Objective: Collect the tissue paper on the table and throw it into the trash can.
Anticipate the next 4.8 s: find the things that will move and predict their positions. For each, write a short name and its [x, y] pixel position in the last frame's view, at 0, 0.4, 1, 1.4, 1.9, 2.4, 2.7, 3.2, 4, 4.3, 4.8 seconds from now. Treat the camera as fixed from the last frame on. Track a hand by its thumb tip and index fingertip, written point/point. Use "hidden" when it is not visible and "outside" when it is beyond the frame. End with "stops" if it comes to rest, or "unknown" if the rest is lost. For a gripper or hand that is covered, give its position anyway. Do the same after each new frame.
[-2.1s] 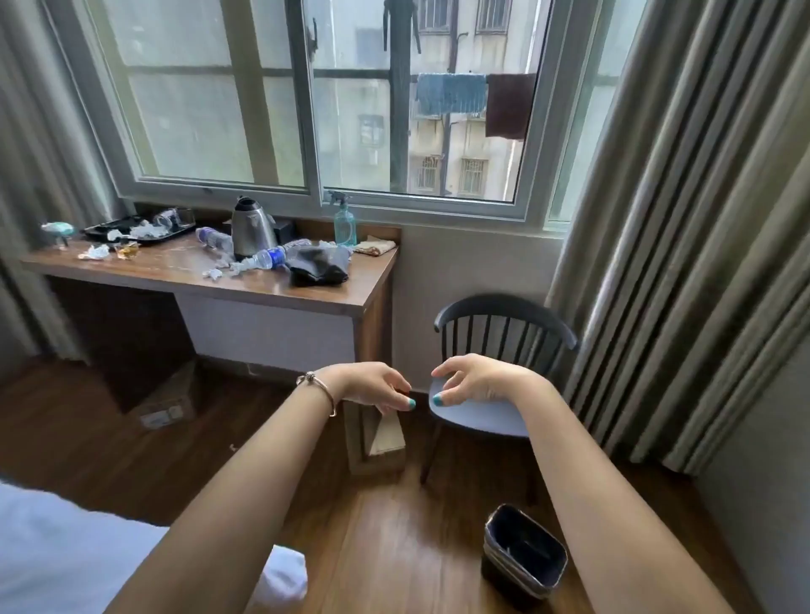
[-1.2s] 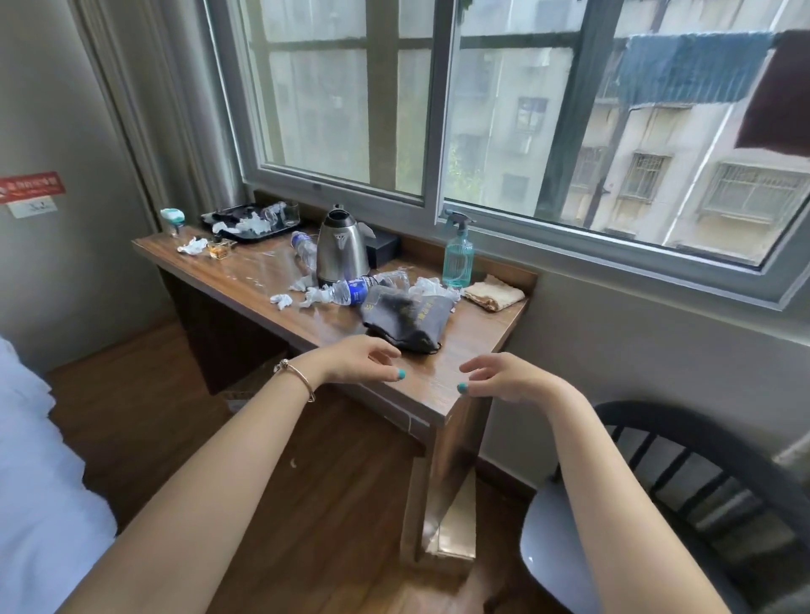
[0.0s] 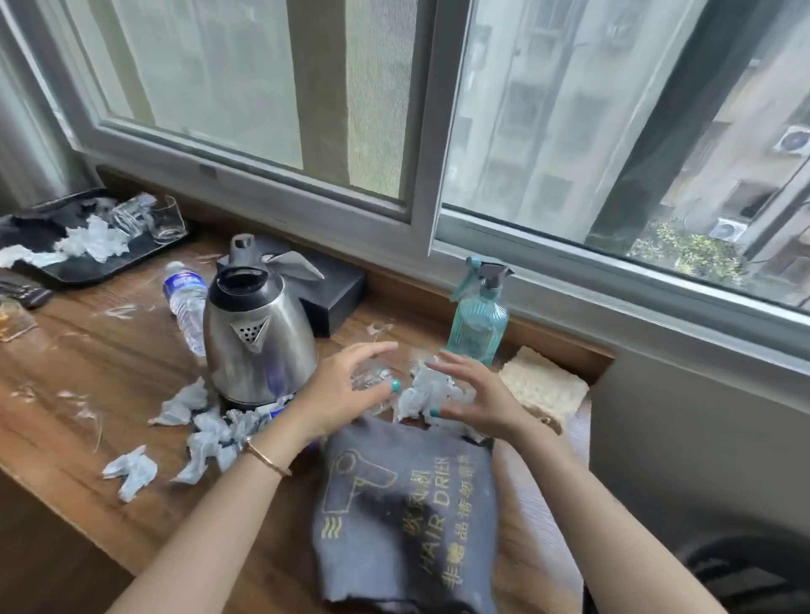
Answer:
crumpled white tissues: [430, 392] [416, 410] [416, 421] [443, 402] [459, 420] [486, 419] [484, 413] [454, 403] [436, 396] [379, 366] [350, 388]
clear water bottle with blue label: [339, 395] [339, 395] [334, 416] [339, 426] [346, 459] [329, 451] [315, 468] [325, 488] [327, 463] stops
gray hair dryer bag: [406, 513] [406, 513] [406, 513] [406, 513] [428, 549] stops
left hand: [393, 385]/[400, 345] [385, 378]/[389, 353] [380, 384]/[382, 360] [369, 403]/[387, 381] [380, 444]/[391, 409] [366, 415]/[377, 391] [351, 428]/[366, 406] [375, 446]/[389, 441] [393, 419]/[390, 422] [311, 403]/[332, 403] [231, 428]/[240, 427]
right hand: [434, 412]/[427, 362] [414, 429]/[401, 386] [416, 429]/[412, 410] [431, 399]/[443, 404] [441, 420]/[458, 428] [469, 408]/[482, 419] [466, 402]/[475, 411] [437, 395]/[444, 393] [418, 383]/[434, 397] [364, 358]/[372, 364] [354, 391]/[347, 379]

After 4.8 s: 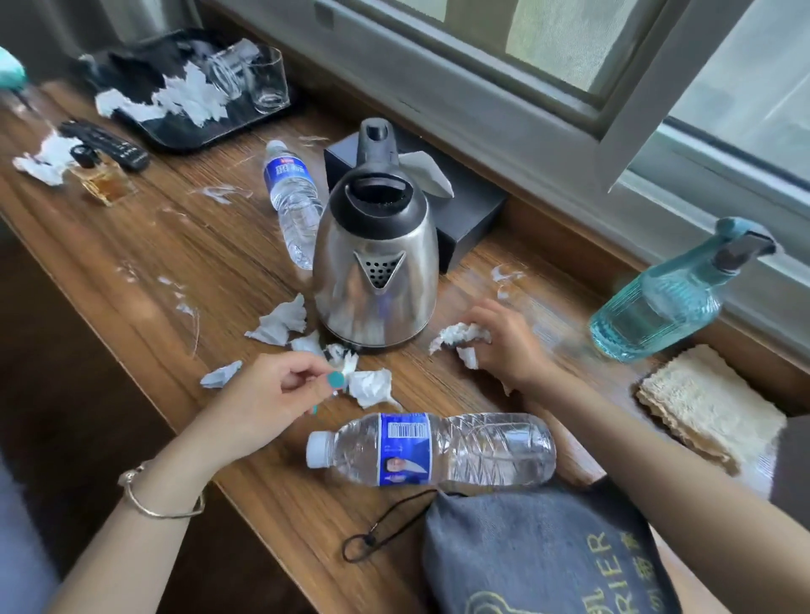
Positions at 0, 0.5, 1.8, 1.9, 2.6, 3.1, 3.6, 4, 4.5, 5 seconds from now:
crumpled white tissues: [462, 341] [423, 322] [293, 360] [273, 360] [267, 408] [242, 347] [235, 333] [210, 328] [209, 336] [240, 347]
left hand: [340, 381]/[349, 380] [273, 361]/[282, 339] [233, 380]/[316, 335] [231, 376]/[313, 330] [253, 418]/[308, 412] [160, 351]/[251, 333] [174, 322]/[266, 288] [160, 317]/[250, 278] [161, 342]/[264, 303] [235, 361]/[282, 326]
right hand: [467, 346]/[461, 330] [408, 327]/[418, 338] [309, 383]/[323, 372] [290, 379]/[308, 370] [282, 408]/[280, 419] [298, 371]/[301, 376] [272, 344]/[340, 333] [271, 384]/[303, 348] [222, 428]/[311, 444] [206, 364]/[293, 319]

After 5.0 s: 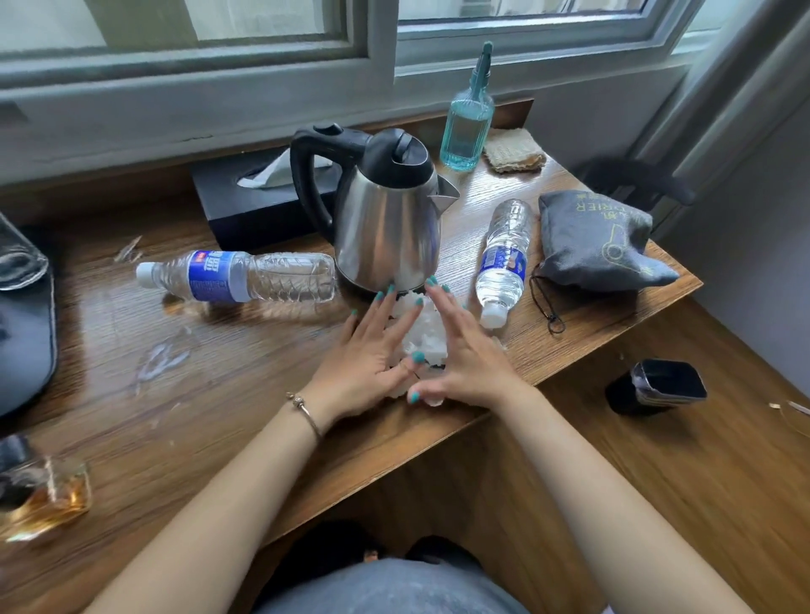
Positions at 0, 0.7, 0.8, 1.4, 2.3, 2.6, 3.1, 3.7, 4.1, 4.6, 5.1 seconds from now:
crumpled white tissues: [421, 339] [447, 335] [453, 332] [446, 344] [468, 321] [484, 308] [527, 302] outside outside [748, 318] [709, 348]
left hand: [422, 357]/[419, 300] [445, 333]/[438, 321] [447, 328]/[439, 330] [437, 335]/[433, 323] [456, 302]/[442, 317] [471, 285]/[458, 301] [518, 277]/[504, 292] outside/[808, 318] outside [759, 300]/[753, 303] [718, 334]/[713, 335]
right hand: [404, 393]/[430, 279] [437, 353]/[434, 312] [439, 349]/[438, 320] [442, 352]/[445, 314] [462, 337]/[459, 314] [477, 321]/[477, 300] [515, 310]/[515, 289] [797, 333]/[805, 325] outside [743, 314]/[745, 310] [707, 348]/[711, 342]

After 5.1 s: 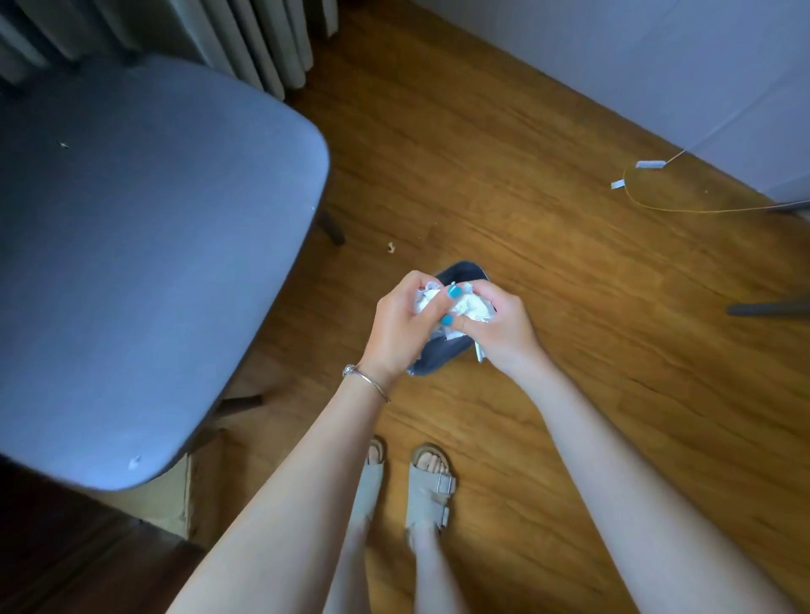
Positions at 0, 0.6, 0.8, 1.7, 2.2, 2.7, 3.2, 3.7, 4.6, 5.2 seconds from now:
crumpled white tissues: [454, 309] [449, 304] [448, 302] [433, 333] [433, 333] hidden hidden hidden hidden hidden
left hand: [450, 288]/[443, 294] [444, 295]/[443, 297] [441, 296]/[437, 296] [413, 440]/[411, 443] outside unknown
right hand: [445, 321]/[449, 300] [441, 312]/[445, 288] [442, 312]/[447, 281] [470, 467]/[466, 451] outside outside unknown

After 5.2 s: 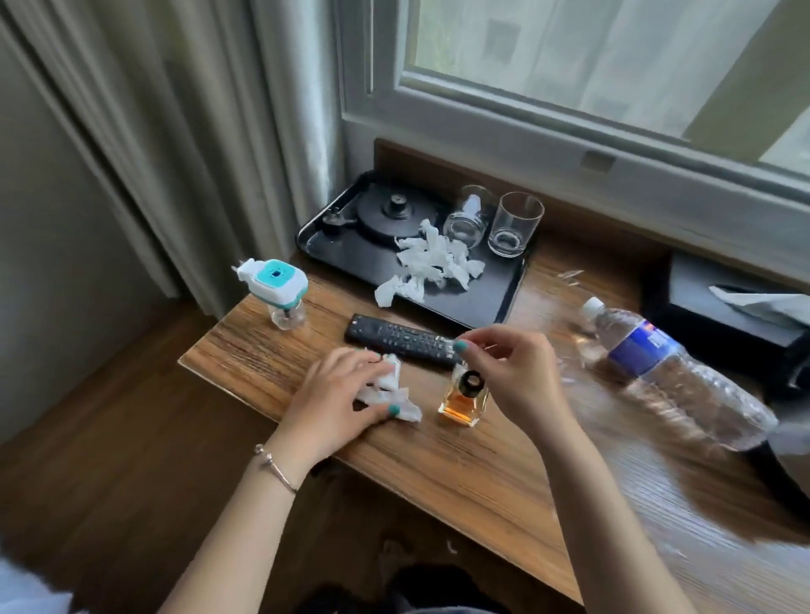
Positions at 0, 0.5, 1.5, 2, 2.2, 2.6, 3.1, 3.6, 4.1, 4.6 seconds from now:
crumpled white tissues: [435, 258] [435, 258] [430, 261] [414, 261] [416, 262] [435, 273] [444, 273] [451, 198] [503, 318] outside
left hand: [393, 403]/[396, 362] [358, 271]/[359, 262] [413, 297]/[447, 261] [389, 280]/[421, 229] [399, 280]/[424, 228] [415, 287]/[440, 244] [425, 273]/[435, 260] [428, 209]/[436, 188] [466, 346]/[484, 313] outside
right hand: [454, 346]/[455, 345] [416, 292]/[413, 290] [460, 249]/[459, 256] [414, 282]/[432, 226] [404, 283]/[429, 231] [424, 285]/[433, 256] [434, 275]/[440, 273] [431, 219]/[443, 213] [461, 338]/[500, 298] outside

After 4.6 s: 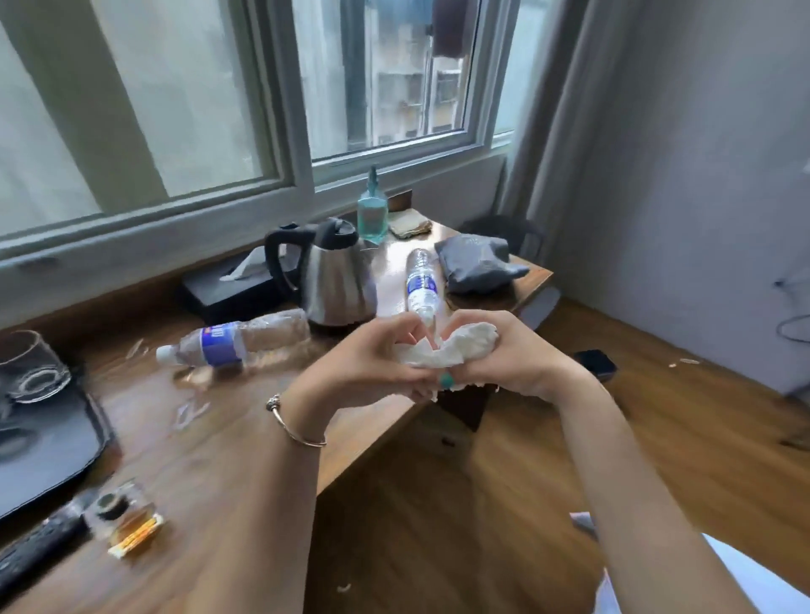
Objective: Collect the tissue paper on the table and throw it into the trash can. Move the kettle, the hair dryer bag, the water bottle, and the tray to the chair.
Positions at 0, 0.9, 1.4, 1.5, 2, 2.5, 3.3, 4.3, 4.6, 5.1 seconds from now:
crumpled white tissues: [448, 348] [683, 298] [670, 310] [665, 314] [619, 347] [593, 375] [585, 381] [585, 381] hidden hidden
left hand: [443, 377]/[430, 354] [681, 286]/[681, 275] [682, 294]/[678, 287] [678, 296]/[674, 290] [627, 331]/[622, 327] [600, 361]/[594, 356] [597, 366]/[589, 369] [635, 258]/[604, 261] [643, 258]/[604, 259] [625, 257]/[586, 273]
right hand: [431, 373]/[433, 346] [678, 283]/[684, 271] [682, 298]/[681, 286] [677, 301]/[675, 292] [632, 336]/[628, 335] [600, 364]/[600, 366] [609, 365]/[607, 369] [647, 262]/[614, 254] [656, 257]/[615, 251] [615, 232]/[576, 231]

